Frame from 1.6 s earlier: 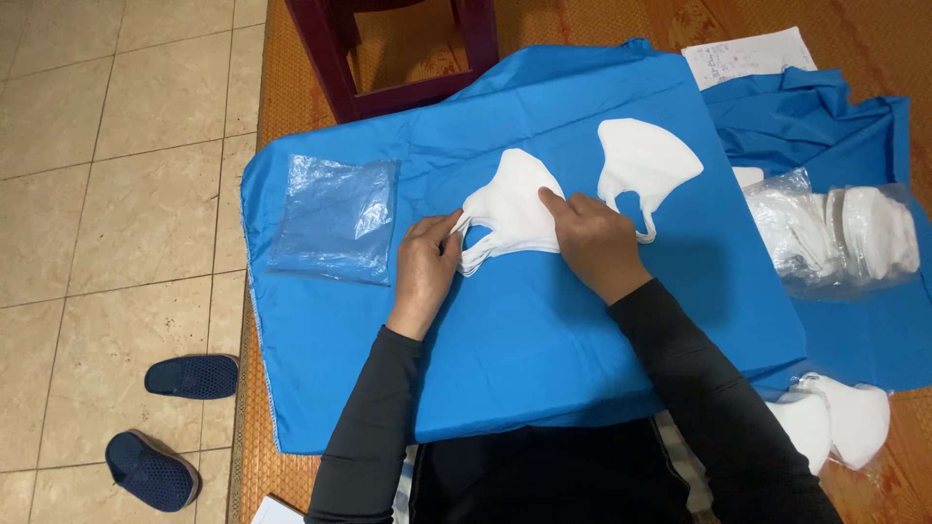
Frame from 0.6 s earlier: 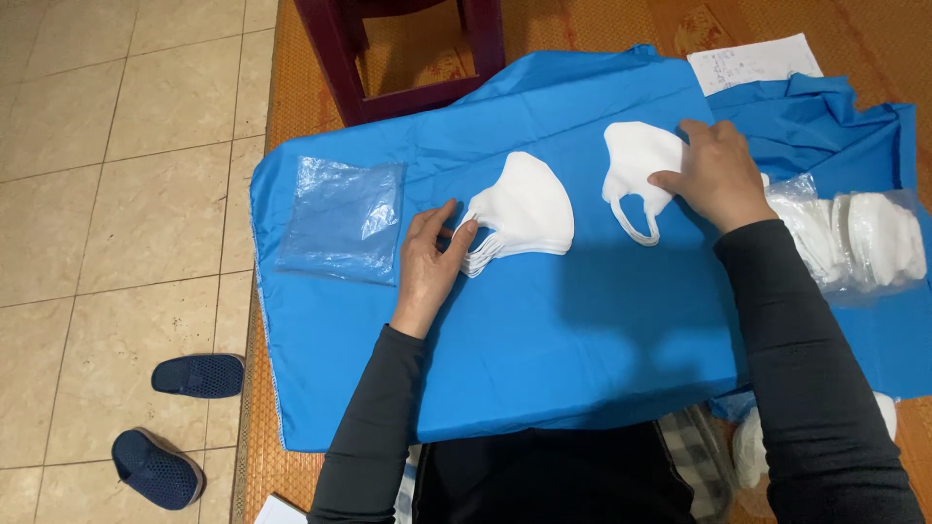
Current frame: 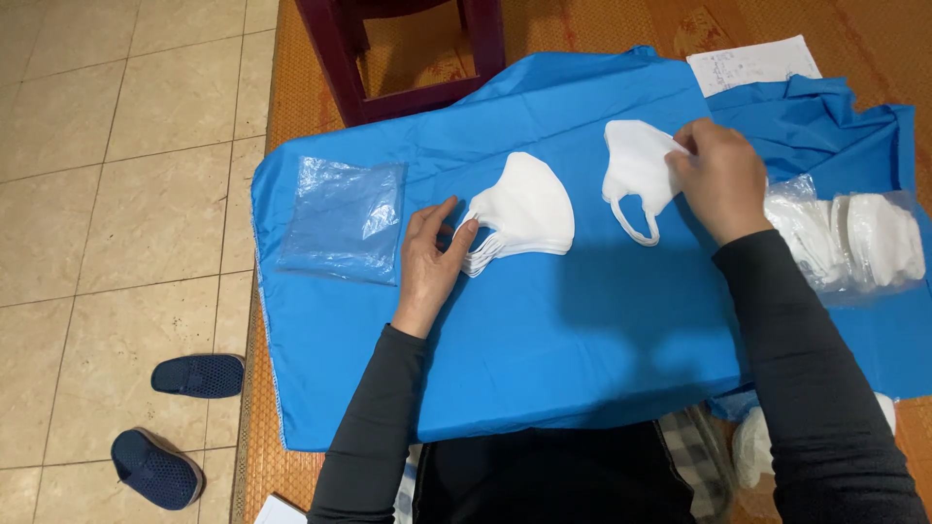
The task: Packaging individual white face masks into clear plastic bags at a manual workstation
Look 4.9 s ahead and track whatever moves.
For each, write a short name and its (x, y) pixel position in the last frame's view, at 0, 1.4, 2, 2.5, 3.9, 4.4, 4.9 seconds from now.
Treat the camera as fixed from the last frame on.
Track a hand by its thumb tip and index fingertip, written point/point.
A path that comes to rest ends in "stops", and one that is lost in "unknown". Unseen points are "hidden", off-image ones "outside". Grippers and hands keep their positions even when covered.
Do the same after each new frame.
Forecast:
white face mask: (645, 163) (522, 203) (521, 205) (525, 204) hidden hidden hidden
white face mask: hidden (652, 160) (652, 160) (652, 160) (526, 185) (523, 197) (520, 204)
right hand: (675, 157)/(681, 150) (562, 200)/(550, 175) (566, 207)/(544, 196) (613, 174)/(611, 152) (567, 190)/(560, 157) (563, 193)/(560, 161) (558, 203)/(548, 183)

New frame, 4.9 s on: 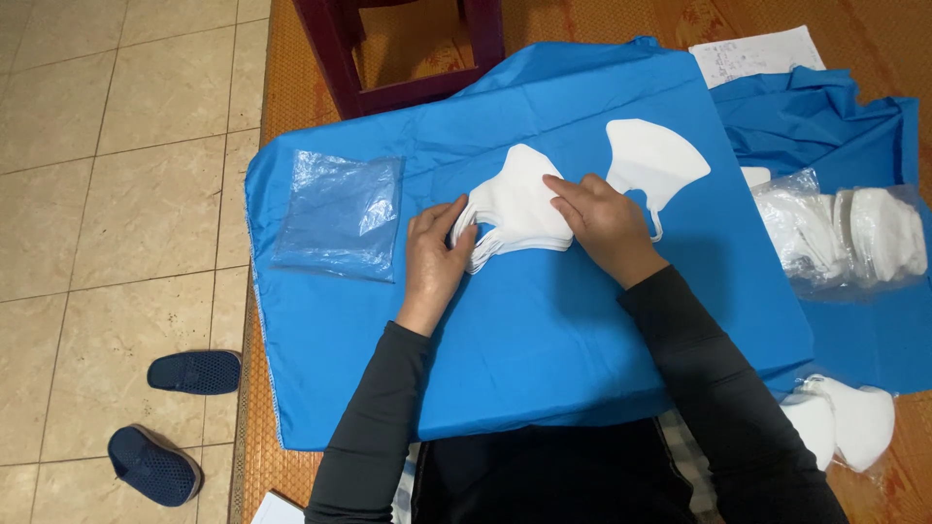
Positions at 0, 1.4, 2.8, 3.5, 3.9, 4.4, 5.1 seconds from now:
white face mask: (654, 159) (646, 156) (531, 174) (521, 197) stops
left hand: (473, 231)/(464, 197) (475, 219)/(450, 193) (460, 216)/(443, 178) (468, 236)/(464, 199) (460, 237)/(466, 205) (474, 221)/(448, 193) (471, 217)/(445, 188)
right hand: (558, 199)/(548, 178) (671, 173)/(690, 123) (577, 182)/(578, 142) (560, 197)/(546, 178) (561, 197)/(545, 186) (639, 166)/(650, 124) (662, 165)/(685, 129)

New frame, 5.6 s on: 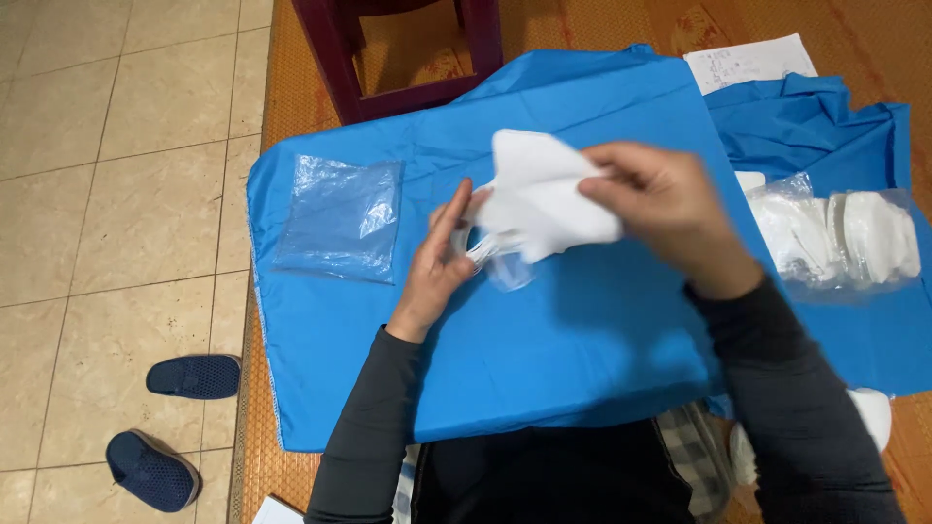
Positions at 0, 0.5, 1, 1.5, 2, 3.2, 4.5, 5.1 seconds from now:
stack of white face masks: (518, 221) (518, 221) (518, 221) (519, 211) (529, 213) (521, 232) (521, 241) (524, 244)
white face mask: (542, 194) (522, 188) (517, 200) hidden hidden hidden hidden hidden
left hand: (476, 269)/(467, 180) (458, 222)/(447, 190) (469, 233)/(460, 202) (506, 184)/(470, 175) (537, 199)/(494, 182) (520, 258)/(496, 225) (525, 264)/(497, 231) (524, 262)/(498, 233)
right hand: (579, 185)/(569, 155) (563, 192)/(563, 157) (553, 199)/(553, 169) (548, 213)/(562, 174) (551, 216)/(565, 174) (543, 256)/(530, 191) (532, 274)/(540, 201) (541, 264)/(549, 183)

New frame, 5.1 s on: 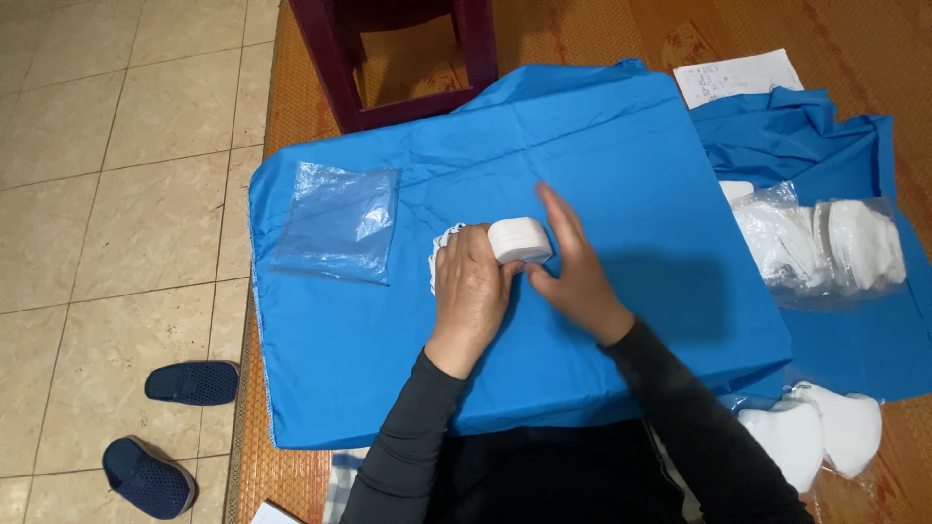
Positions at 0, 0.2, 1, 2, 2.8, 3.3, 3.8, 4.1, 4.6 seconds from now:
stack of white face masks: (514, 242) (516, 253) (515, 282) (513, 285) (502, 286) (497, 278) stops
clear plastic bag: (336, 223) (336, 223) (336, 223) (387, 203) (458, 202) (464, 199) stops
left hand: (519, 265)/(493, 236) (518, 280)/(493, 238) (473, 331)/(454, 297) (378, 240)/(370, 221) (476, 252)/(458, 210) (465, 233)/(469, 217) (474, 227)/(478, 208) (466, 244)/(412, 197) (469, 242)/(440, 234)
right hand: (535, 267)/(542, 188) (530, 267)/(525, 222) (532, 272)/(528, 227) (530, 273)/(526, 228) (514, 273)/(506, 224) (512, 266)/(501, 222) (507, 264)/(505, 225) (508, 258)/(502, 241) (510, 253)/(507, 229)

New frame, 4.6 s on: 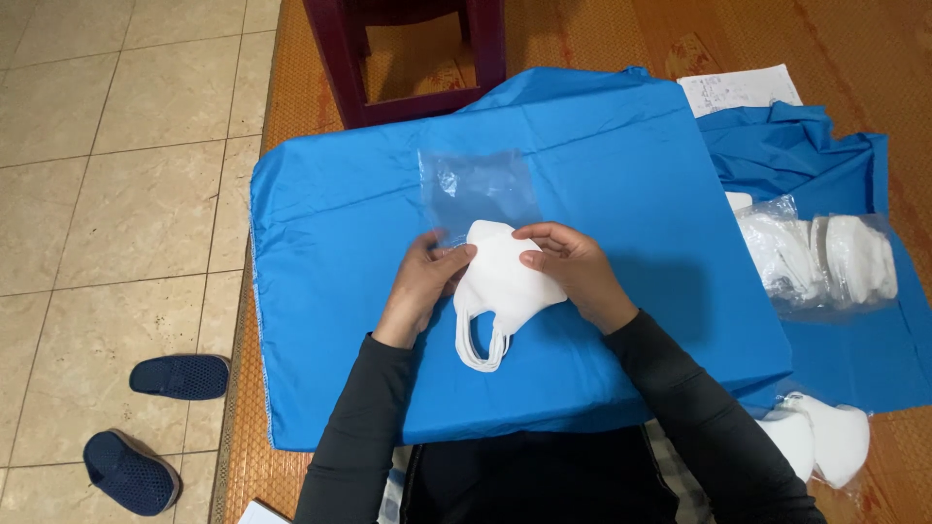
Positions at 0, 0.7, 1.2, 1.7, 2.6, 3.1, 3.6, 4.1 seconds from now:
stack of white face masks: (505, 279) (493, 269) (484, 264) (486, 244) (462, 197) (464, 185) (472, 191) (485, 194)
clear plastic bag: (478, 201) (468, 194) (461, 197) (461, 193) (449, 196) (457, 196) (468, 206) (476, 202)
left hand: (475, 244)/(444, 235) (468, 243)/(457, 240) (470, 244)/(457, 242) (463, 246)/(474, 241) (470, 275)/(453, 215) (471, 280)/(437, 217) (441, 259)/(410, 207) (470, 251)/(470, 236)
right hand: (517, 257)/(515, 233) (514, 329)/(501, 239) (536, 263)/(484, 235) (529, 239)/(499, 216) (484, 212)/(427, 188) (485, 207)/(430, 174) (508, 238)/(488, 210) (512, 245)/(499, 214)

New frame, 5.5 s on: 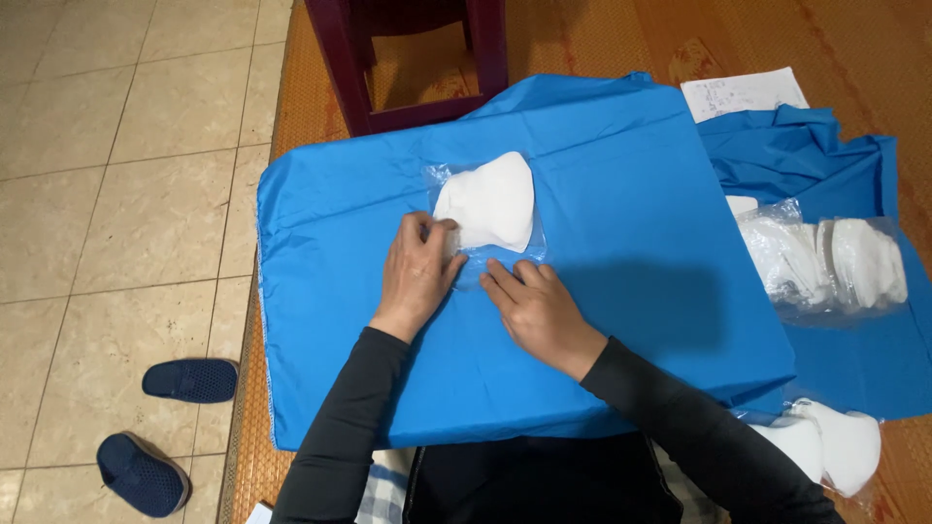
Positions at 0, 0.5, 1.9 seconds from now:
left hand: (460, 260)/(450, 230) (461, 254)/(461, 251) (473, 247)/(473, 235)
right hand: (504, 296)/(483, 278) (535, 289)/(507, 263) (531, 232)/(538, 209)

